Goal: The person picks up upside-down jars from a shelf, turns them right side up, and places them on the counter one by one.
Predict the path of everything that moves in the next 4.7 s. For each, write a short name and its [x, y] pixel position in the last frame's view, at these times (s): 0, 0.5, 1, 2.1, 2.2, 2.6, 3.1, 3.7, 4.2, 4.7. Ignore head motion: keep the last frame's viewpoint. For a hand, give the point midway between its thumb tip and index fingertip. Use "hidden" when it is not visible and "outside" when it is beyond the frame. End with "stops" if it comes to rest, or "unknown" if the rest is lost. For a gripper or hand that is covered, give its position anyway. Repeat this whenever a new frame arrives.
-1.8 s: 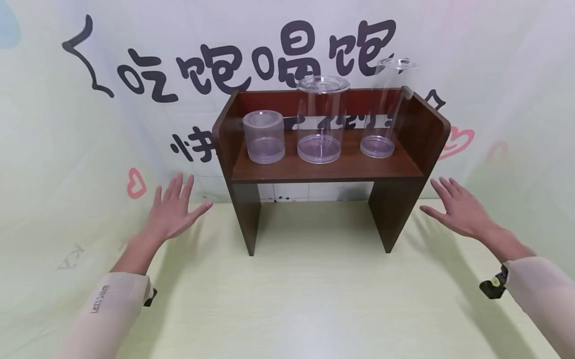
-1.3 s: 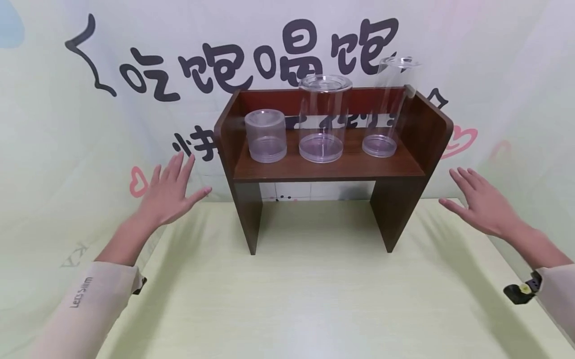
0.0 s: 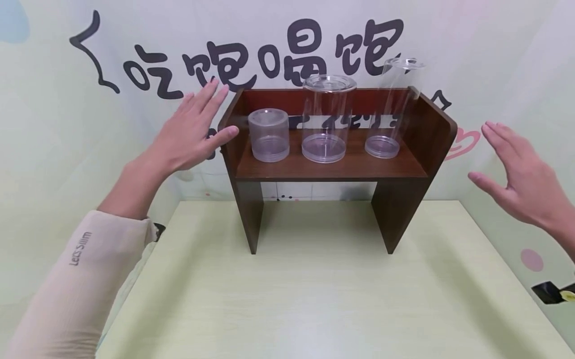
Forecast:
tall narrow clear jar: [393, 110] [393, 110] [393, 110] [393, 110] [393, 110] [393, 109] [402, 112] [421, 123] [420, 150] [392, 178]
right hand: [466, 149] [451, 117] [419, 88] [385, 70] [384, 71] [383, 73] [393, 78] [420, 90] [429, 124] [407, 154]

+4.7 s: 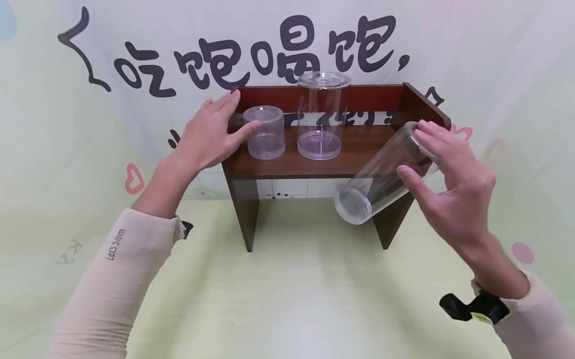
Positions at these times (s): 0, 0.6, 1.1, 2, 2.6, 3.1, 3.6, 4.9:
tall narrow clear jar: [385, 174] [360, 195] [345, 200] [334, 209] [311, 227] [294, 240] [271, 231] [232, 251]
left hand: [241, 108] [232, 104] [265, 170] [299, 219] [276, 231] [263, 238] [249, 231] [220, 240]
right hand: [400, 149] [386, 176] [376, 184] [368, 191] [346, 216] [354, 219] [378, 185] [402, 112]

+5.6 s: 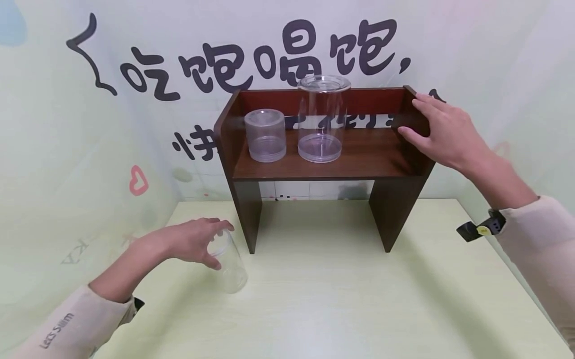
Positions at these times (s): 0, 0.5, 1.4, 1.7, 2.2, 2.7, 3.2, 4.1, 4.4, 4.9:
left hand: [219, 250] [224, 249] [253, 209] [264, 179] [266, 133] [265, 115] [265, 111] [265, 119] [267, 120] [269, 123]

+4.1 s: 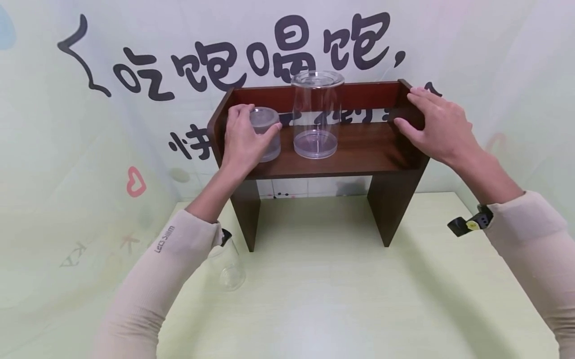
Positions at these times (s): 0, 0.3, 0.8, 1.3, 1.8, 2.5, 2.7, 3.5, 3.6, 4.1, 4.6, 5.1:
short frosted jar: [261, 135] [264, 136] [265, 138] [278, 156] [297, 179] [317, 197] [325, 200] [325, 214] [326, 214] [337, 225] [356, 232] [366, 245]
left hand: [259, 116] [261, 117] [262, 120] [275, 139] [291, 165] [294, 182] [297, 183] [298, 199] [297, 199] [287, 186] [268, 149] [250, 126]
right hand: [394, 107] [395, 107] [394, 107] [395, 107] [398, 108] [352, 185] [337, 203] [332, 216] [332, 217] [338, 225] [350, 230] [356, 239]

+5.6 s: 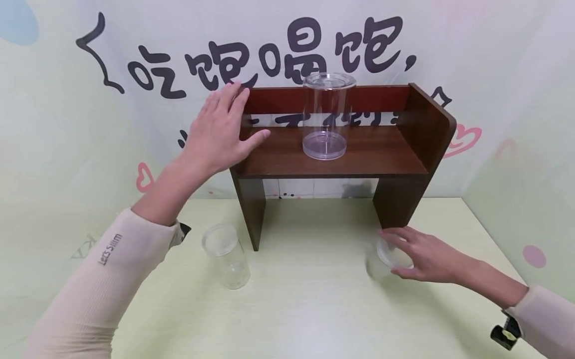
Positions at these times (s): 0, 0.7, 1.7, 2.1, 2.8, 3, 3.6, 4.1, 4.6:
short frosted jar: [390, 258] [401, 267] stops
right hand: [378, 253] [387, 261] [372, 238] [368, 190] [356, 129] [351, 117] [331, 91] [324, 87] [326, 88]

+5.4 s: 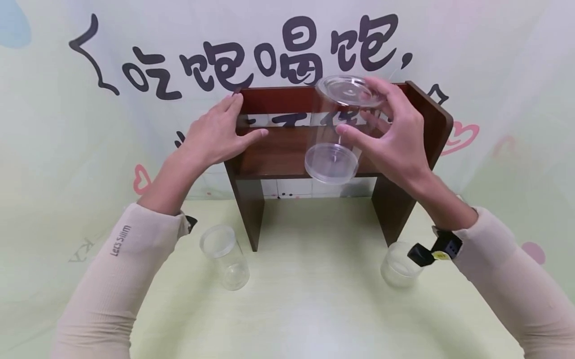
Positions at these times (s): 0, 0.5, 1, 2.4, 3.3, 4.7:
large wide clear jar: [341, 130] [347, 157] [350, 180] [349, 185] [332, 210] [301, 252]
left hand: [246, 113] [245, 107] [265, 129] [312, 198] [297, 209] [299, 239]
right hand: [343, 105] [353, 137] [363, 160] [375, 174] [379, 186] [412, 123]

